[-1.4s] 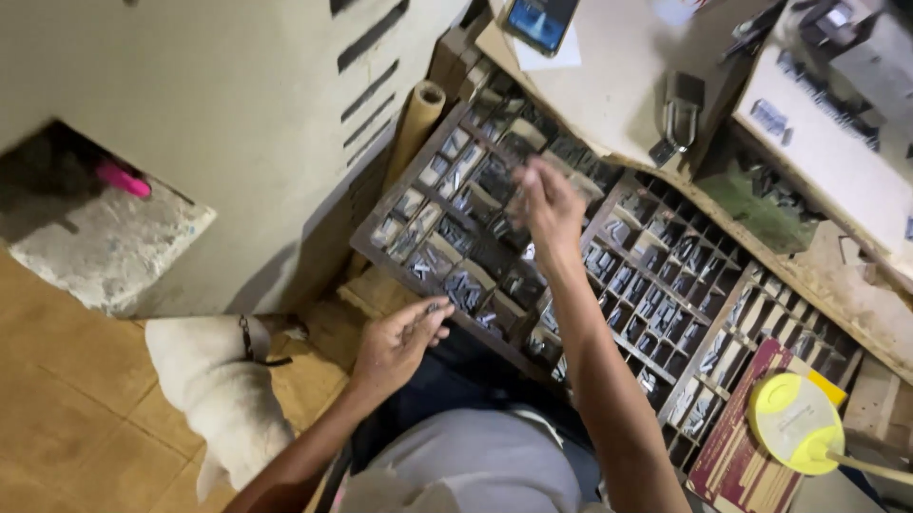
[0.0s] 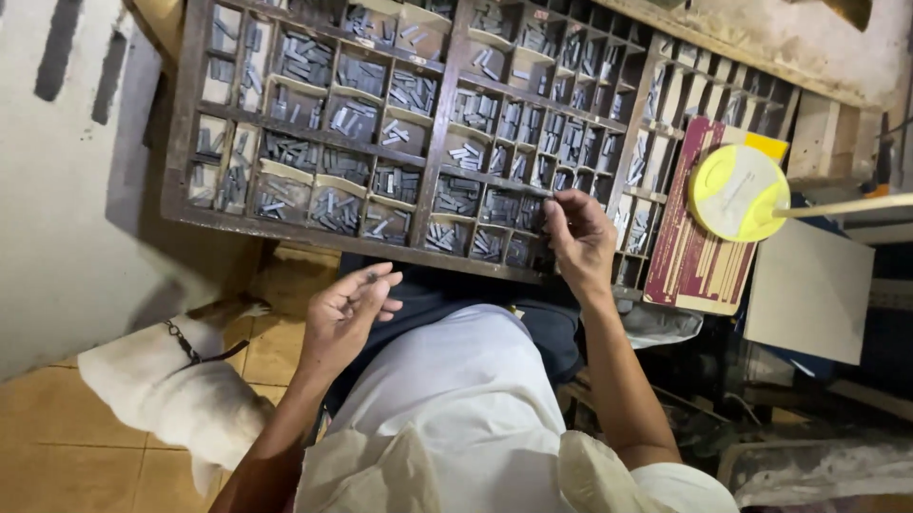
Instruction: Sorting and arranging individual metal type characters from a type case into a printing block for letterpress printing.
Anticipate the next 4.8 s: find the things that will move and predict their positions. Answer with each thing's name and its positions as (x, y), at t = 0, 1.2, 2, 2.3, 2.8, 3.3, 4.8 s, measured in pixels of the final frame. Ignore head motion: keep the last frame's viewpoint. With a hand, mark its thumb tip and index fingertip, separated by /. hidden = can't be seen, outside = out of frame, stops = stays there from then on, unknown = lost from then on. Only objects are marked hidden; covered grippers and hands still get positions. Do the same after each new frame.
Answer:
small bunch of metal type pieces: (374, 279) (363, 285) (341, 272) (345, 273) (419, 235) (460, 214) hidden
left hand: (386, 286)/(389, 266) (369, 291)/(372, 269) (341, 277)/(344, 252) (345, 273)/(341, 245) (361, 293)/(351, 252) (363, 287)/(360, 247) outside
right hand: (549, 206)/(553, 196) (336, 217)/(331, 208) (342, 280)/(329, 258) (341, 282)/(332, 262) (418, 240)/(416, 227) (458, 217)/(456, 207) outside

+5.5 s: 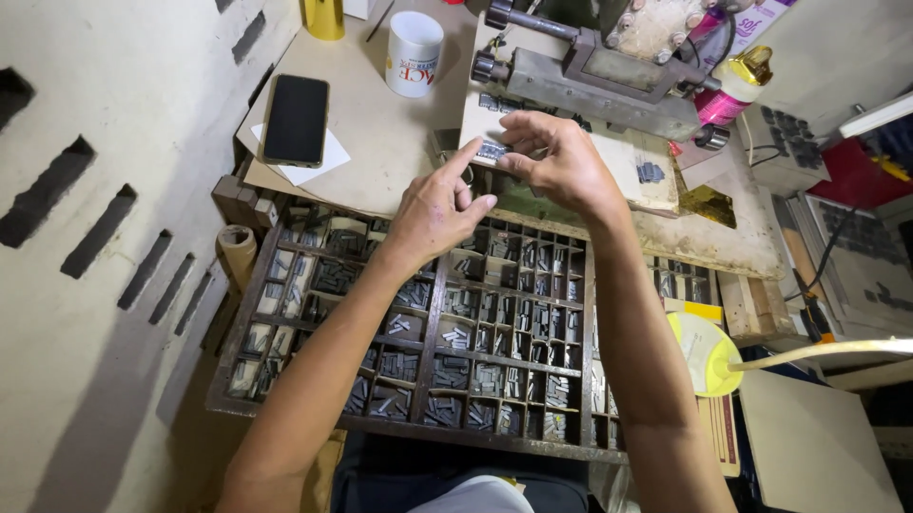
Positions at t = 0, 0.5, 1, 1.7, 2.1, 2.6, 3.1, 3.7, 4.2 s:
row of metal type pieces: (494, 150) (525, 142) (555, 153) (472, 369) (467, 407) (406, 437) (405, 446) (402, 443) (393, 434)
left hand: (489, 204)/(484, 144) (486, 209)/(468, 138) (484, 251)/(464, 180) (442, 373)/(473, 359) (460, 411)/(473, 392) (416, 444)/(419, 430) (413, 453)/(421, 442) (409, 450)/(416, 434) (396, 444)/(401, 423)
right hand: (497, 167)/(494, 127) (514, 164)/(510, 129) (528, 169)/(544, 153) (462, 385)/(469, 363) (467, 413)/(472, 393) (526, 370)/(527, 369) (563, 368)/(583, 348) (531, 377)/(536, 369) (355, 314)/(351, 316)

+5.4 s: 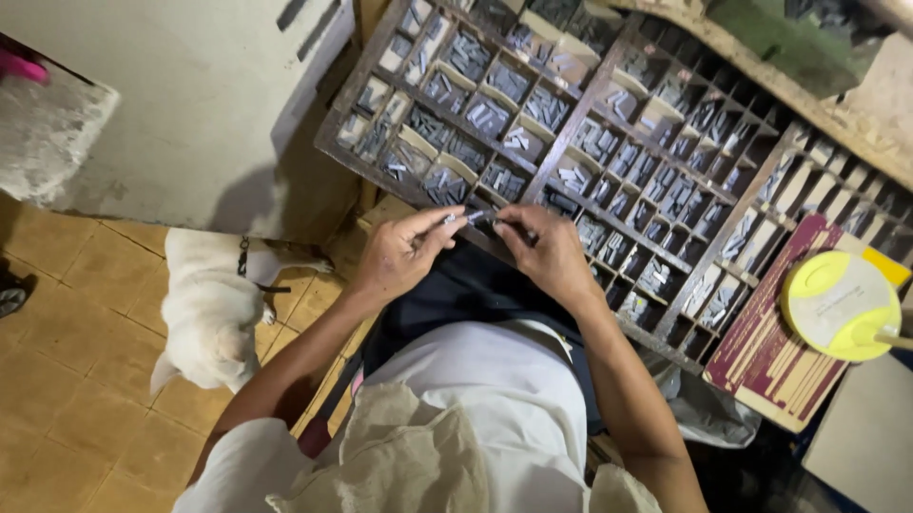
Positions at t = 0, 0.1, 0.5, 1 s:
right hand: (499, 226)/(498, 211) (498, 224)/(498, 205) (405, 115)/(402, 112) (472, 232)/(465, 215)

